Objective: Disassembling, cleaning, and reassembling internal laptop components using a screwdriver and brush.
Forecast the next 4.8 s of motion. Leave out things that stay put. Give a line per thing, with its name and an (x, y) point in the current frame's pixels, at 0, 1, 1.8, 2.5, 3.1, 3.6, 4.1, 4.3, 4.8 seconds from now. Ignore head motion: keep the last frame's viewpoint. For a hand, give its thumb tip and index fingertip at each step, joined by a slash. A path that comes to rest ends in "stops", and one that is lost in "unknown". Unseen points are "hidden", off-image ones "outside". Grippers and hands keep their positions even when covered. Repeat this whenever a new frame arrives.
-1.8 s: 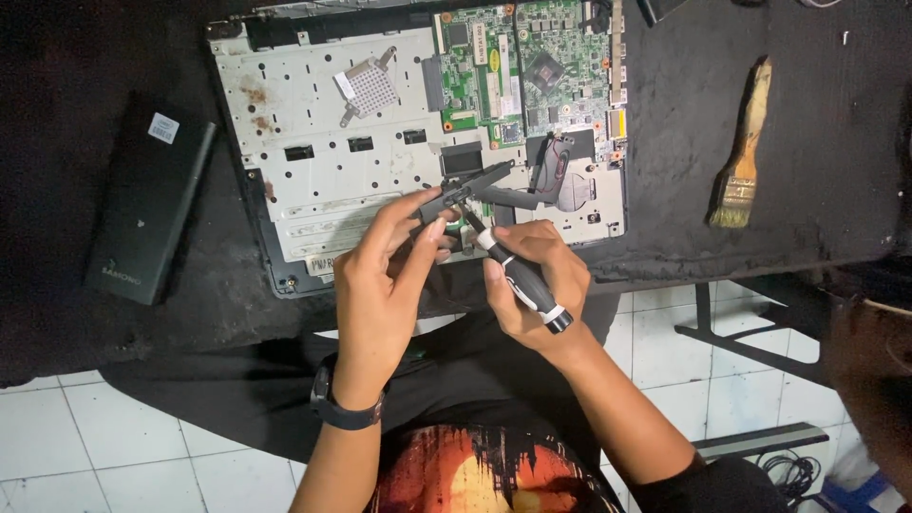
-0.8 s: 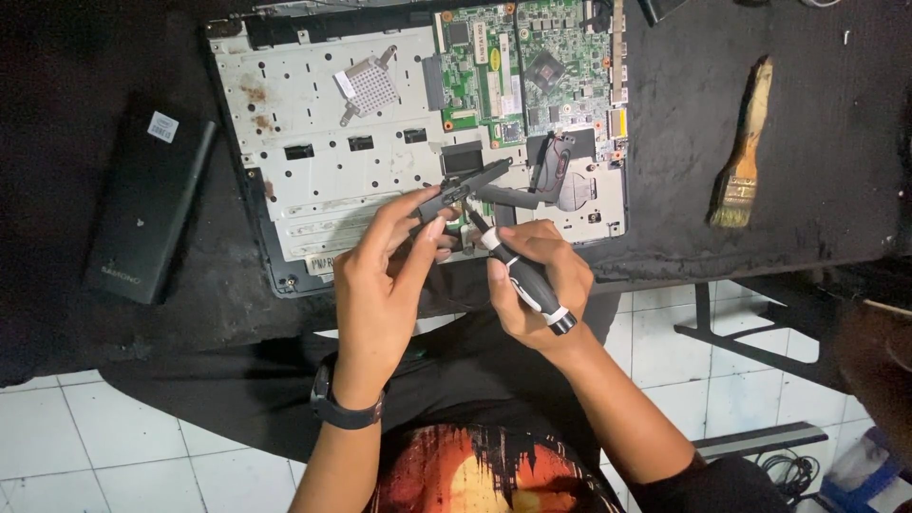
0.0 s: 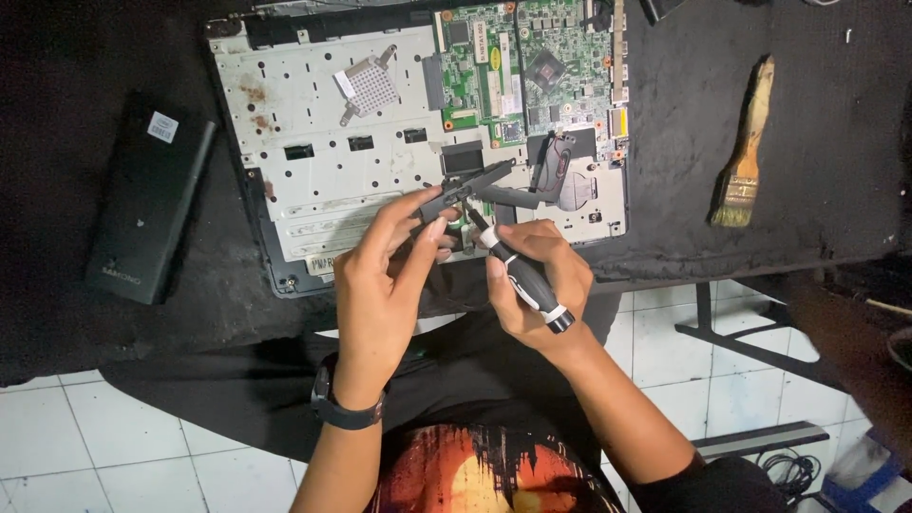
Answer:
black and white screwdriver: (517, 268) (519, 267) (518, 269) (517, 269) (516, 270) (518, 273) (642, 298) (661, 226) (684, 195)
long black laptop speaker: (465, 190) (465, 189) (465, 189) (465, 189) (464, 190) (465, 190) (403, 218) (180, 280) (473, 127)
left hand: (436, 231)/(438, 190) (437, 230)/(438, 189) (437, 230)/(438, 188) (437, 229)/(438, 187) (436, 229)/(437, 188) (436, 230)/(437, 188) (391, 270)/(374, 214) (163, 339)/(167, 299) (508, 212)/(498, 147)
right hand: (495, 257)/(505, 238) (497, 251)/(508, 235) (493, 258)/(504, 241) (493, 259)/(503, 240) (491, 260)/(503, 242) (494, 259)/(505, 243) (615, 310)/(620, 275) (624, 218)/(630, 217) (663, 178)/(645, 165)

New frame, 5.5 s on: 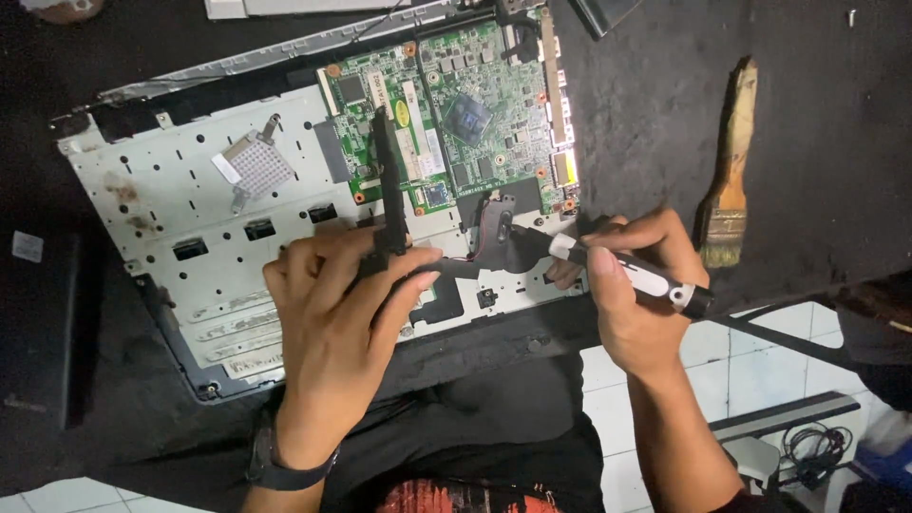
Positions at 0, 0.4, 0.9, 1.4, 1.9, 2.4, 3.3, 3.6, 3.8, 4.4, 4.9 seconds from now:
black and white screwdriver: (620, 268) (623, 271) (635, 268) (634, 267) (629, 268) (682, 287) (880, 145) (880, 168) stops
wooden-handled brush: (732, 167) (732, 167) (732, 167) (732, 167) (732, 167) (732, 167) (732, 167) (732, 167) (728, 168) (523, 351) (495, 334)
long black laptop speaker: (389, 192) (387, 191) (388, 190) (386, 190) (384, 190) (381, 185) (245, 354) (265, 351) (287, 293) (374, 280) (374, 289)
L-shaped black laptop speaker: (487, 244) (490, 249) (497, 256) (494, 255) (493, 255) (491, 249) (493, 280) stops
left hand: (414, 287)/(435, 256) (419, 284)/(437, 257) (431, 285)/(434, 261) (436, 283)/(431, 257) (436, 283)/(434, 257) (439, 289)/(433, 260) (220, 465)/(214, 422) (230, 434)/(262, 435) (260, 420)/(296, 391) (317, 444)/(318, 405) (321, 460)/(332, 421)
right hand: (600, 243)/(601, 250) (606, 249)/(613, 256) (627, 246)/(622, 251) (634, 242)/(619, 250) (628, 244)/(611, 252) (747, 290)/(674, 267) (861, 141)/outside (778, 173)/(838, 193) (729, 190)/(801, 203) (498, 416)/(502, 384) (461, 406)/(459, 373)

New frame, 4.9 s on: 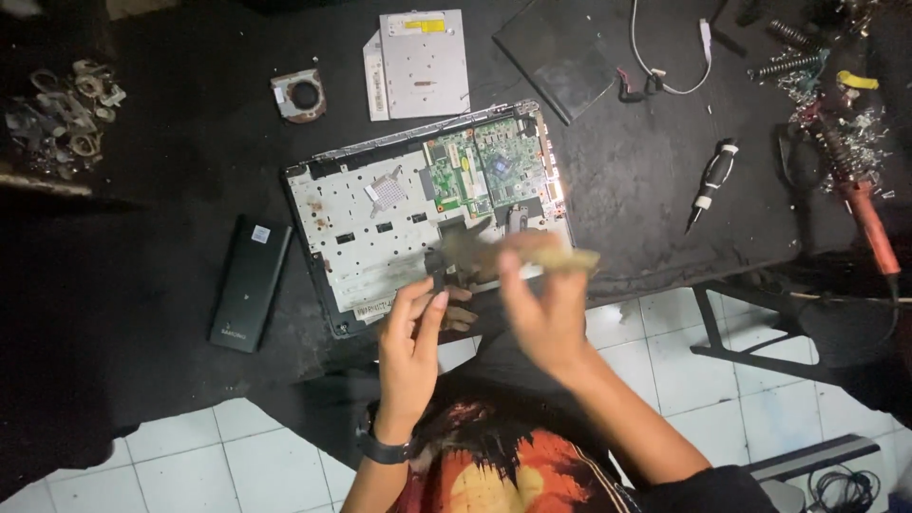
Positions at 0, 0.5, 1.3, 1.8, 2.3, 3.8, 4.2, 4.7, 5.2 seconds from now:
wooden-handled brush: (520, 256) (650, 239) (621, 258) (574, 240) (573, 229) (564, 362) (543, 349) stops
long black laptop speaker: (452, 248) (385, 218) (414, 213) (414, 213) (414, 213) (414, 213) (421, 232) (130, 150) (134, 185)
L-shaped black laptop speaker: (516, 224) (516, 224) (523, 233) (509, 252) (481, 251) (386, 221) (379, 221) (182, 130) (182, 144)
left hand: (440, 304)/(442, 292) (392, 256)/(376, 237) (506, 257)/(504, 246) (486, 277)/(489, 263) (466, 276)/(462, 267) (406, 248)/(373, 234) (384, 246)/(370, 242) (201, 151)/(194, 151) (219, 163)/(180, 134)
right hand: (509, 256)/(506, 248) (646, 230)/(632, 230) (619, 252)/(612, 245) (555, 246)/(558, 245) (559, 228)/(551, 225) (556, 360)/(555, 376) (536, 344)/(534, 355) (535, 342)/(537, 352) (542, 343)/(540, 351)

